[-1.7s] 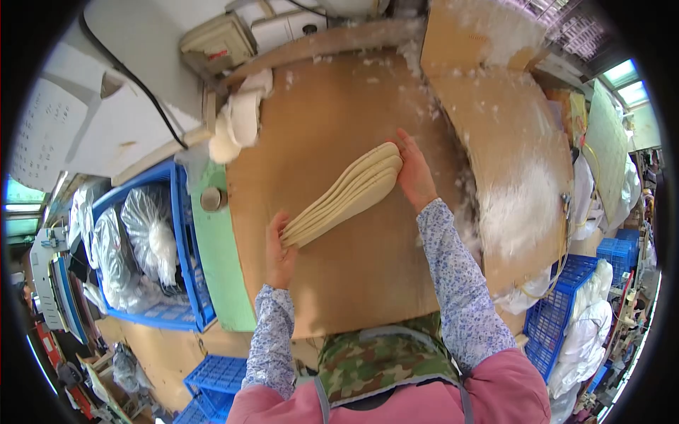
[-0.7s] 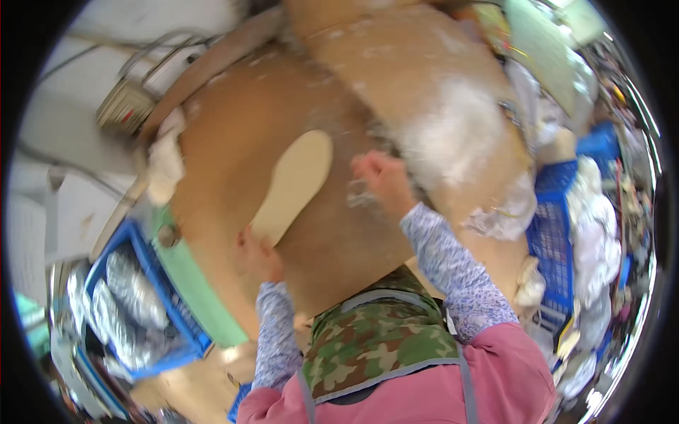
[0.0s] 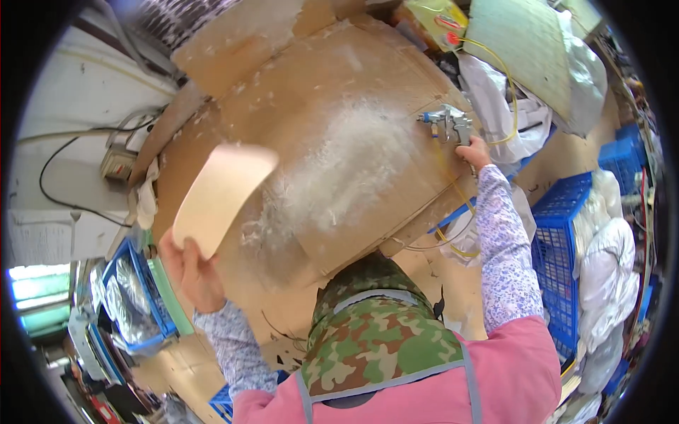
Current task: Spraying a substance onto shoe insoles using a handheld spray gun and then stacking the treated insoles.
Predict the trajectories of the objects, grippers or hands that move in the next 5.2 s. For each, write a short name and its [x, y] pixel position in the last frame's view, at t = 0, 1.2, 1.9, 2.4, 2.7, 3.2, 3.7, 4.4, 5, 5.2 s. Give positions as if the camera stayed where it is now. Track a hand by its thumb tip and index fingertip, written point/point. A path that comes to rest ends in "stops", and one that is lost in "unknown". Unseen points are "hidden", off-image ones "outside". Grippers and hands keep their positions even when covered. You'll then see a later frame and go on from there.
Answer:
metal spray gun: [450, 123] [332, 241] [368, 203] [400, 165] [413, 169] [394, 207] [339, 249] [400, 175] [402, 214] [413, 205]
cream insole: [220, 197] [316, 199] [320, 192] [326, 185] [327, 185] [322, 191] [312, 200] [323, 194] [295, 212] [196, 275]
left hand: [188, 243]/[181, 229] [318, 243]/[312, 228] [318, 245]/[314, 228] [315, 247]/[311, 229] [313, 247]/[310, 229] [313, 246]/[310, 228] [312, 246]/[302, 229] [314, 237]/[311, 224] [306, 229]/[302, 216] [250, 270]/[241, 253]
right hand: [460, 149]/[462, 140] [371, 262]/[362, 244] [399, 228]/[396, 212] [421, 193]/[421, 178] [429, 197]/[432, 184] [416, 231]/[417, 218] [374, 266]/[370, 251] [415, 200]/[417, 191] [420, 246]/[418, 230] [430, 230]/[430, 213]

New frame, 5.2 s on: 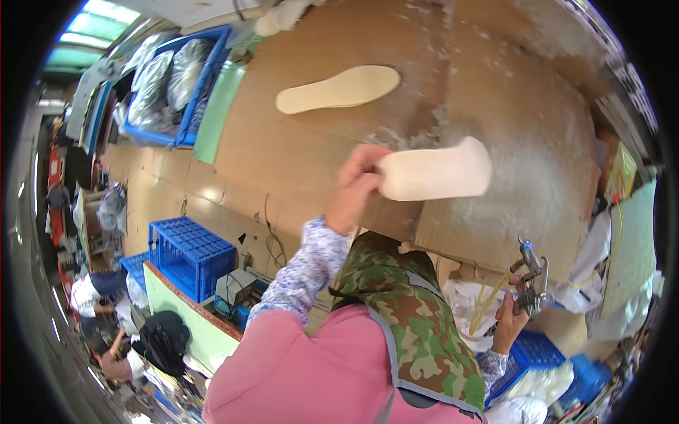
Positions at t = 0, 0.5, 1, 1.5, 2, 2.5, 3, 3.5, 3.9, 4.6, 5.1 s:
stack of cream insoles: [338, 91] [338, 91] [343, 91] [343, 59] stops
metal spray gun: [532, 276] [513, 255] [512, 263] [514, 274] [513, 258] [510, 278] [512, 286] [506, 276] [487, 245] [514, 240] [547, 248]
cream insole: [435, 173] [256, 155] [230, 157] [230, 157] [252, 129] stops
cream insole: hidden hidden hidden hidden hidden hidden [469, 72] [498, 196] stops
left hand: [377, 180]/[385, 158] [221, 182]/[223, 172] [307, 113]/[306, 83] [293, 110]/[287, 77] [273, 139]/[260, 109] [301, 80]/[296, 70] [425, 51]/[423, 42] [445, 186]/[448, 170] [436, 195]/[438, 175] [438, 195]/[447, 178] [434, 194]/[444, 177]
right hand: [509, 295]/[518, 282] [493, 279]/[501, 267] [493, 285]/[494, 283] [491, 295]/[499, 284] [494, 281]/[501, 268] [489, 296]/[498, 284] [491, 303]/[497, 294] [489, 299]/[502, 283] [480, 273]/[490, 259] [507, 265]/[516, 252] [535, 263]/[542, 259]

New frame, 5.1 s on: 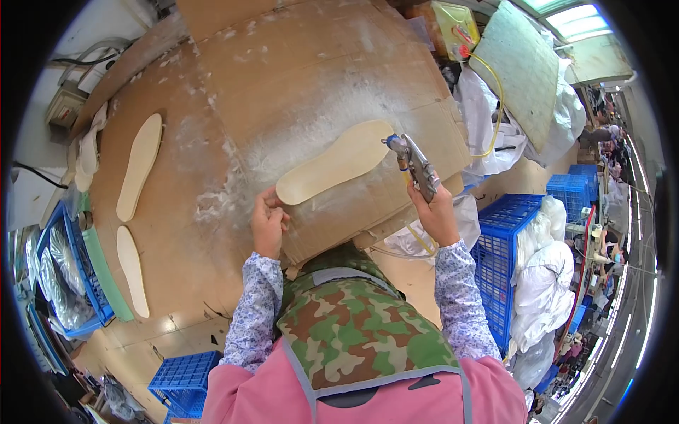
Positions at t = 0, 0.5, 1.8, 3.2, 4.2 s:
metal spray gun: [415, 163] [422, 181] [366, 203] [384, 189] [426, 221]
cream insole: [335, 163] [335, 163] [334, 162] [138, 277] hidden
left hand: [278, 210]/[276, 188] [275, 210]/[274, 188] [274, 206]/[270, 185] [152, 324]/[145, 319] [115, 162]/[113, 154]
right hand: [413, 186]/[418, 177] [418, 203]/[423, 197] [371, 229]/[374, 215] [384, 221]/[380, 206] [414, 251]/[415, 235]

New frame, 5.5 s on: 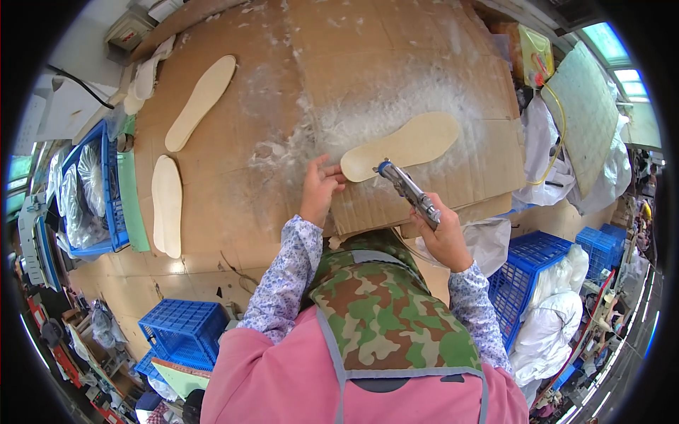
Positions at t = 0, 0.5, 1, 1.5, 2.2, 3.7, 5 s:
metal spray gun: [410, 191] [448, 167] [482, 160] [465, 186] [403, 215] [446, 184] [476, 226]
cream insole: [401, 146] [400, 148] [400, 147] [400, 147] [399, 147] [164, 216] hidden
left hand: [335, 180]/[328, 157] [336, 180]/[338, 159] [332, 182]/[339, 161] [331, 179]/[338, 160] [332, 180]/[329, 155] [163, 262]/[159, 252] [241, 72]/[247, 64]
right hand: [417, 218]/[418, 200] [448, 191]/[451, 181] [475, 180]/[480, 175] [459, 209]/[465, 202] [407, 238]/[411, 224] [438, 215]/[438, 200] [460, 248]/[463, 234]

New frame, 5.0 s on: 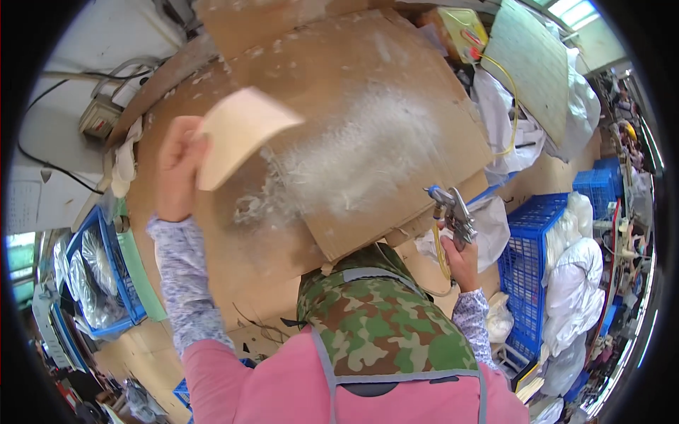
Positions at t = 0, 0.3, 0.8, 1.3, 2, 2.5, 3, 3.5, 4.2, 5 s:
metal spray gun: [453, 213] [447, 217] [370, 216] [384, 199] [436, 169] [435, 191] [407, 210] [368, 221] [455, 183] [406, 183]
cream insole: [240, 132] [368, 168] [367, 169] [368, 169] [365, 171] [366, 171] [367, 170] [368, 169] [327, 177] [194, 279]
left hand: [202, 145]/[204, 137] [328, 181]/[326, 170] [309, 206]/[300, 188] [311, 206]/[307, 188] [307, 207]/[308, 190] [307, 207]/[308, 190] [310, 207]/[311, 188] [309, 206]/[300, 186] [280, 207]/[275, 185] [195, 308]/[182, 305]
right hand: [445, 239]/[443, 225] [440, 243]/[438, 229] [386, 236]/[382, 218] [397, 221]/[394, 207] [436, 190]/[440, 179] [435, 212]/[439, 202] [410, 231]/[413, 219] [379, 244]/[378, 229] [446, 215]/[448, 196] [408, 212]/[403, 200]

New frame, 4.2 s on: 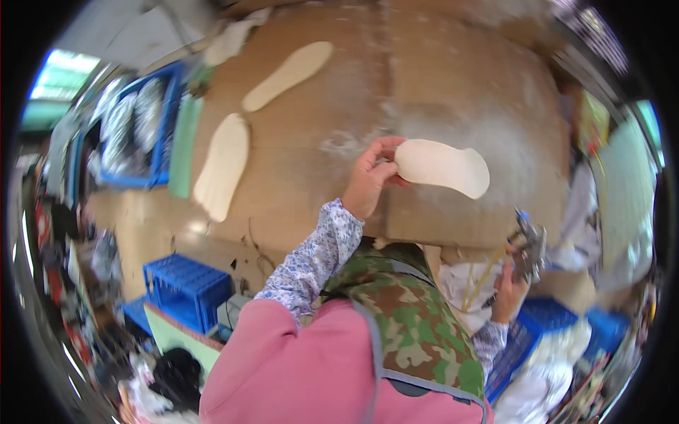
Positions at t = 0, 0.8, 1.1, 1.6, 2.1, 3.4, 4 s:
metal spray gun: [529, 244] [495, 217] [506, 237] [512, 242] [516, 265] [500, 214] [526, 222]
cream insole: [441, 166] [241, 178] stops
cream insole: hidden hidden hidden hidden [479, 173] [466, 179] [464, 179]
left hand: [390, 165]/[395, 142] [225, 206]/[214, 196] [261, 104]/[258, 96] [282, 68]/[279, 61] [431, 158]/[431, 148] [403, 189]/[409, 170] [399, 188]/[403, 171]
right hand: [507, 265]/[517, 250] [481, 242]/[483, 228] [488, 260]/[495, 246] [492, 259]/[495, 256] [498, 285]/[508, 270] [496, 233]/[502, 224] [516, 239]/[522, 235]

